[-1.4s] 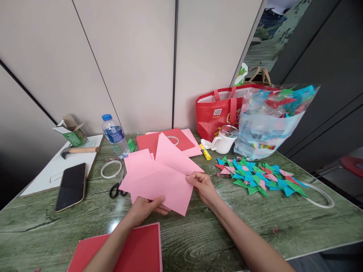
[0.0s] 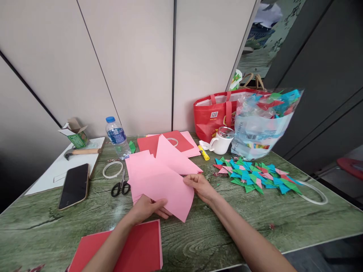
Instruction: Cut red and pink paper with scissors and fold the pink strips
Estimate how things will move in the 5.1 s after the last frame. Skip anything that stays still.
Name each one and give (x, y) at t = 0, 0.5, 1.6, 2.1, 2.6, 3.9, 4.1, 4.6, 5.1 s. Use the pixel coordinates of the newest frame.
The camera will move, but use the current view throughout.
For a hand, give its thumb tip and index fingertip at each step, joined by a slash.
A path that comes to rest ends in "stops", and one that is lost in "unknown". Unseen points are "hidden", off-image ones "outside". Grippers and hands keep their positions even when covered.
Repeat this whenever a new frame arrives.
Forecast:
pink rectangular folded paper: (163, 190) (170, 194) (175, 213) (177, 215) (178, 217) (178, 223) stops
left hand: (170, 201)/(170, 205) (173, 208)/(173, 209) (158, 183)/(160, 196) (159, 185)/(162, 195) (163, 188)/(165, 201) (167, 192)/(168, 205) (167, 192)/(168, 205) (167, 192)/(168, 203) (164, 189)/(165, 201)
right hand: (184, 180)/(185, 184) (182, 181)/(185, 187) (178, 189)/(182, 195) (178, 183)/(184, 193) (178, 182)/(185, 192) (182, 179)/(188, 188) (183, 178)/(188, 188) (182, 177)/(186, 186) (181, 176)/(183, 186)

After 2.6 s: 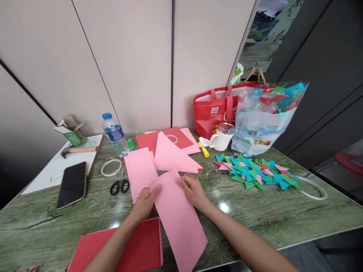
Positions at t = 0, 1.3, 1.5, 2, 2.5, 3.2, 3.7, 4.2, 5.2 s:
pink rectangular folded paper: (178, 216) (178, 223) (177, 226) (178, 230) (178, 230) (160, 193) (149, 167) (139, 172) (133, 172)
left hand: (163, 187)/(165, 199) (167, 190)/(168, 203) (167, 191)/(168, 203) (166, 190)/(167, 201) (163, 188)/(165, 199) (142, 173)/(143, 178) (142, 174)/(125, 164) (133, 177)/(127, 169) (156, 190)/(163, 177)
right hand: (178, 179)/(185, 190) (181, 176)/(188, 186) (182, 176)/(188, 185) (181, 175)/(186, 184) (181, 174)/(183, 184) (177, 180)/(182, 187) (175, 182)/(170, 179) (189, 177)/(184, 176) (190, 172)/(188, 168)

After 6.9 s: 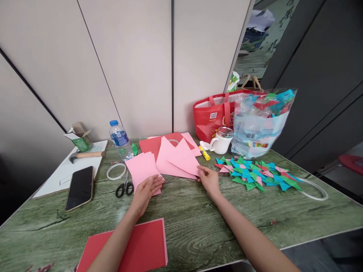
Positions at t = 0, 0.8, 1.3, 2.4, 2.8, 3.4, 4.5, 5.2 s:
pink paper with diagonal crease: (183, 159) (165, 168) (166, 179) (167, 188) (170, 191) (175, 194) (173, 172) (172, 174)
left hand: (154, 177)/(160, 176) (156, 182)/(156, 178) (158, 185)/(153, 185) (152, 180)/(154, 177) (157, 189)/(157, 183) (154, 189)/(156, 184) (154, 181)/(155, 171) (155, 180)/(155, 177)
right hand: (200, 170)/(197, 166) (190, 174)/(186, 170) (180, 207)/(175, 174) (183, 185)/(183, 190) (187, 182)/(190, 189) (193, 179)/(192, 179) (192, 173)/(190, 171) (191, 172)/(189, 175)

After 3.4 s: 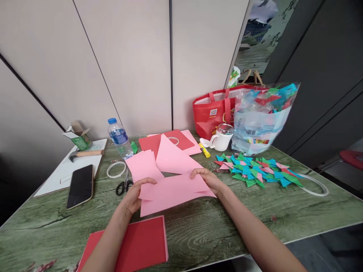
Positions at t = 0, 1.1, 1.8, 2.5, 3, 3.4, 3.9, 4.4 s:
pink paper with diagonal crease: (174, 192) (172, 170) (171, 172) (173, 172) (169, 175) (172, 177) (170, 181) (169, 184)
left hand: (154, 186)/(156, 182) (153, 178)/(155, 169) (154, 178)/(154, 175) (161, 186)/(159, 183) (156, 181)/(154, 178) (158, 182)/(148, 163) (150, 176)/(145, 165) (148, 174)/(144, 170)
right hand: (193, 177)/(192, 176) (192, 170)/(189, 169) (191, 170)/(189, 172) (192, 171)/(191, 171) (188, 174)/(189, 178) (190, 171)/(192, 159) (188, 173)/(189, 165) (187, 174)/(188, 167)

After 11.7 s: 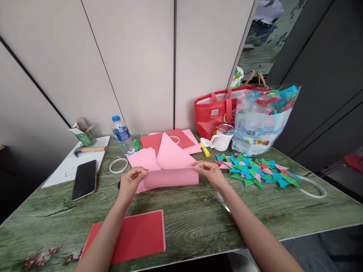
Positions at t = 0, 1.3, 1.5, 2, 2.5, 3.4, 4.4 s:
pink paper with diagonal crease: (171, 178) (178, 197) (177, 196) (176, 194) (176, 195) (179, 196) (182, 197)
left hand: (148, 172)/(146, 173) (164, 220)/(155, 221) (170, 209)/(162, 212) (172, 206)/(169, 210) (175, 205)/(174, 206) (179, 204)/(182, 185) (184, 203)/(177, 183)
right hand: (195, 167)/(195, 168) (208, 214)/(206, 215) (196, 207)/(202, 209) (186, 202)/(187, 203) (179, 196)/(172, 186) (180, 201)/(177, 182) (183, 200)/(182, 183)

